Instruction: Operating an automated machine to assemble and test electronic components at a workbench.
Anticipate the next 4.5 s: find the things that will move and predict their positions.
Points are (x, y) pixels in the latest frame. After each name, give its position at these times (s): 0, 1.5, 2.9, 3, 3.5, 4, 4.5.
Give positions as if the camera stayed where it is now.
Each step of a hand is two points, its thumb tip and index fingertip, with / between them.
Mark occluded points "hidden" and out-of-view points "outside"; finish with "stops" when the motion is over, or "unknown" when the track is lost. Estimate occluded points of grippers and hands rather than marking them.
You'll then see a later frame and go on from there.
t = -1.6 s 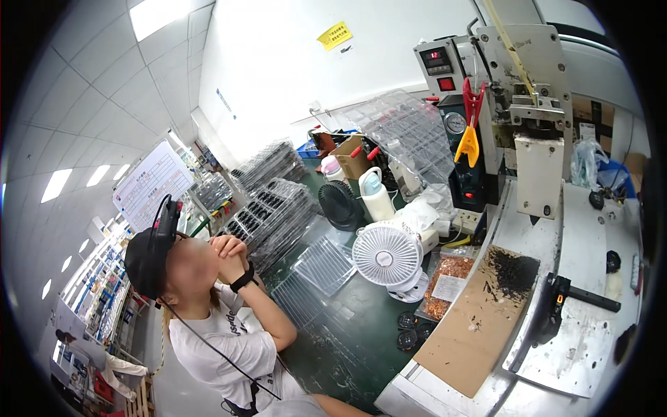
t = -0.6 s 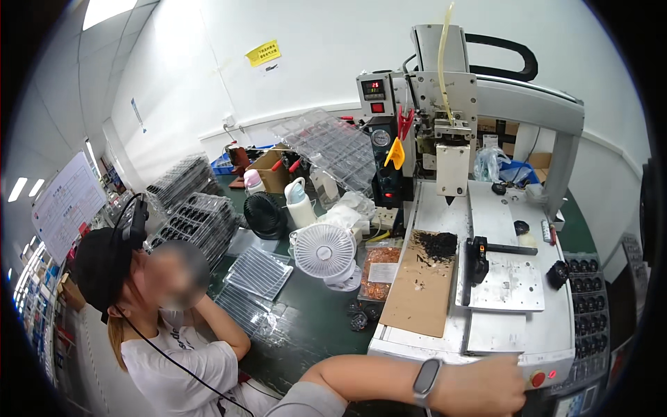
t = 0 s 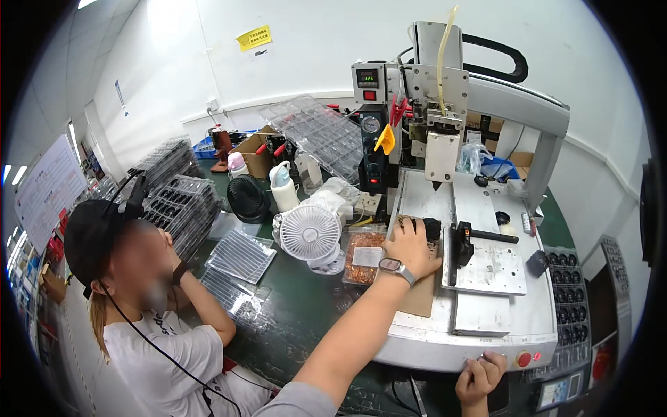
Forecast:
stained cardboard sheet: (416, 281) (456, 226) (424, 252) (427, 248) (448, 280) (408, 284) (408, 284)
left hand: (433, 258)/(417, 221) (430, 230)/(414, 202) (432, 229)/(408, 210) (431, 230)/(408, 209) (434, 260)/(418, 226) (437, 262)/(423, 230) (436, 260)/(420, 231)
right hand: (472, 368)/(472, 365) (450, 360)/(457, 352) (513, 381)/(531, 359) (518, 385)/(535, 362) (542, 237)/(549, 224) (532, 262)/(535, 250) unknown

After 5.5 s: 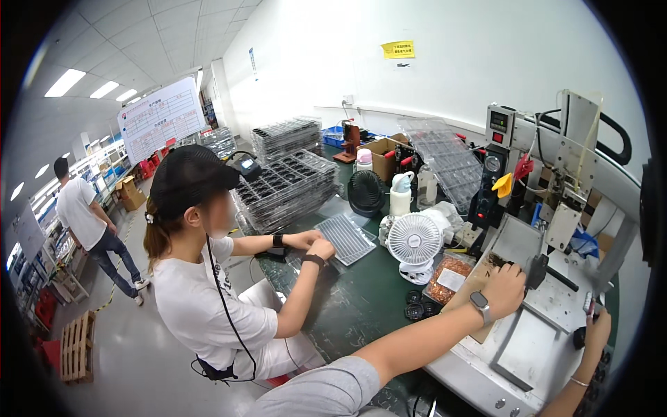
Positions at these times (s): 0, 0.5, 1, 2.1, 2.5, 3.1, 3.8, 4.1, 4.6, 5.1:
round black plastic component: (538, 270) (531, 285) (535, 288) hidden hidden (374, 317) hidden hidden hidden hidden
round black plastic component: (590, 323) (559, 301) (545, 314) (536, 292) (539, 273) stops
round black plastic component: hidden hidden (582, 337) (582, 337) (582, 337) (582, 337) (582, 337) (587, 331) (586, 328) (590, 322)
left hand: (520, 289)/(520, 283) (530, 298)/(528, 284) (542, 286)/(535, 287) (403, 299)/(396, 297) (389, 316)/(382, 301) (503, 414)/(521, 398) (511, 395)/(540, 375) (512, 393)/(541, 373) (510, 398)/(541, 373) (510, 400)/(542, 374)
right hand: (593, 320)/(601, 315) (562, 308)/(563, 291) (541, 320)/(544, 298) (541, 285)/(543, 287) (532, 258)/(542, 252) outside (586, 317)/(590, 321) (576, 336)/(587, 329) (569, 344)/(582, 337) (574, 338)/(588, 328)

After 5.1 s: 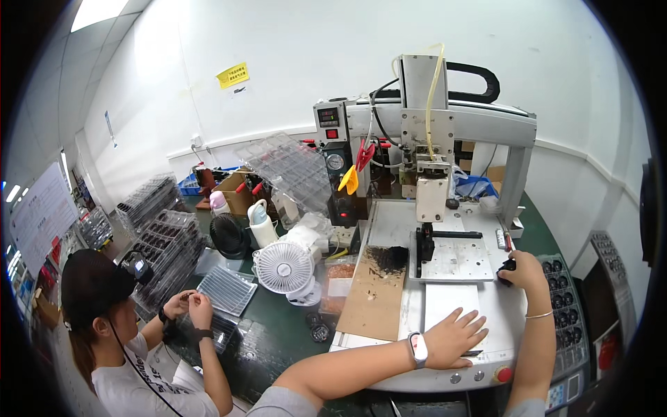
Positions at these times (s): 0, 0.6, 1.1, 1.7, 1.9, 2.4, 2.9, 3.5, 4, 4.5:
round black plastic component: (426, 243) (426, 243) (428, 260) (429, 249) (425, 249) (418, 249) (387, 263) (258, 359) stops
round black plastic component: (508, 269) (507, 253) (451, 275) (452, 264) (440, 251) (432, 271) hidden hidden hidden hidden
left hand: (466, 364)/(485, 327) (470, 361)/(482, 331) (435, 263)/(420, 258) (434, 253)/(425, 255) (432, 253)/(422, 256) (423, 250)/(411, 257) (386, 267)/(369, 276) (278, 384)/(264, 367) (285, 393)/(275, 384) (286, 391)/(274, 381)
right hand: (502, 276)/(512, 259) (500, 259)/(510, 242) (445, 288)/(443, 264) (444, 271)/(445, 257) (439, 249)/(441, 247) (427, 259)/(432, 256) (413, 256)/(430, 239) (423, 250)/(429, 236) (421, 248)/(426, 237) (423, 242)/(427, 236)

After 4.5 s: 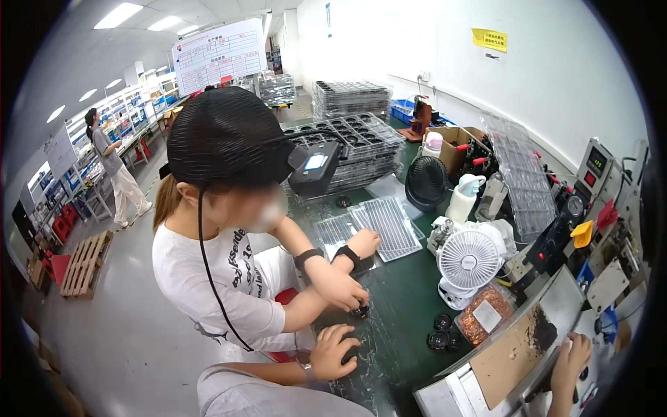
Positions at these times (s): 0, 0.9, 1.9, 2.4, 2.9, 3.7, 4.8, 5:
round black plastic component: hidden hidden hidden hidden hidden hidden (553, 395) (573, 386)
left hand: (355, 359)/(357, 345) (356, 364)/(364, 348) (344, 357)/(351, 342) (347, 357)/(352, 342) (341, 356)/(341, 343) (363, 370)/(373, 354) (579, 357)/(572, 354) (572, 367)/(569, 364)

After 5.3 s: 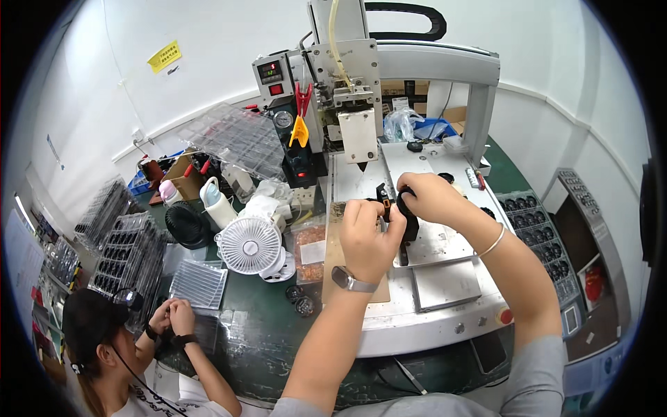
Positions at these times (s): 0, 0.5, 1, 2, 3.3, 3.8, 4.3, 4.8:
stained cardboard sheet: (342, 255) (342, 255) (342, 255) (342, 255) (350, 230) (344, 221) (364, 261) (364, 261)
round black plastic component: (384, 202) (371, 206) (261, 285) (259, 361) (259, 361) (259, 361) (259, 361) hidden
left hand: (393, 210)/(384, 212) (381, 210)/(372, 216) (262, 290)/(259, 295) (371, 201)/(355, 183) (365, 209)/(333, 198) (355, 201)/(322, 195) (380, 250)/(350, 215) (381, 248)/(354, 217)
right hand: (405, 197)/(403, 189) (399, 214)/(404, 214) (394, 285)/(399, 248) (439, 345)/(459, 326) (504, 340)/(511, 320) (524, 324)/(527, 302) (476, 189)/(479, 183) (474, 224)/(480, 211)

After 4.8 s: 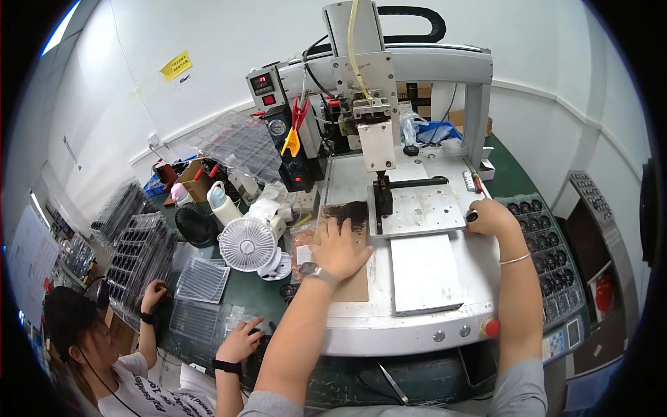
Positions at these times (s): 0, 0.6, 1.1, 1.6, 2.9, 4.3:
round black plastic component: (385, 195) (385, 195) (385, 195) (385, 195) (344, 219) (264, 340)
round black plastic component: (472, 216) (471, 217) (472, 213) (455, 192) (392, 223) (390, 200)
left hand: (370, 250)/(345, 219) (370, 246)/(347, 222) (366, 241)/(346, 218) (367, 231)/(354, 213) (360, 222)/(352, 222) (352, 337)/(342, 317)
right hand: (469, 228)/(477, 215) (473, 227)/(475, 215) (473, 223)/(476, 210) (452, 204)/(452, 179) (384, 210)/(388, 208) (518, 290)/(524, 286)

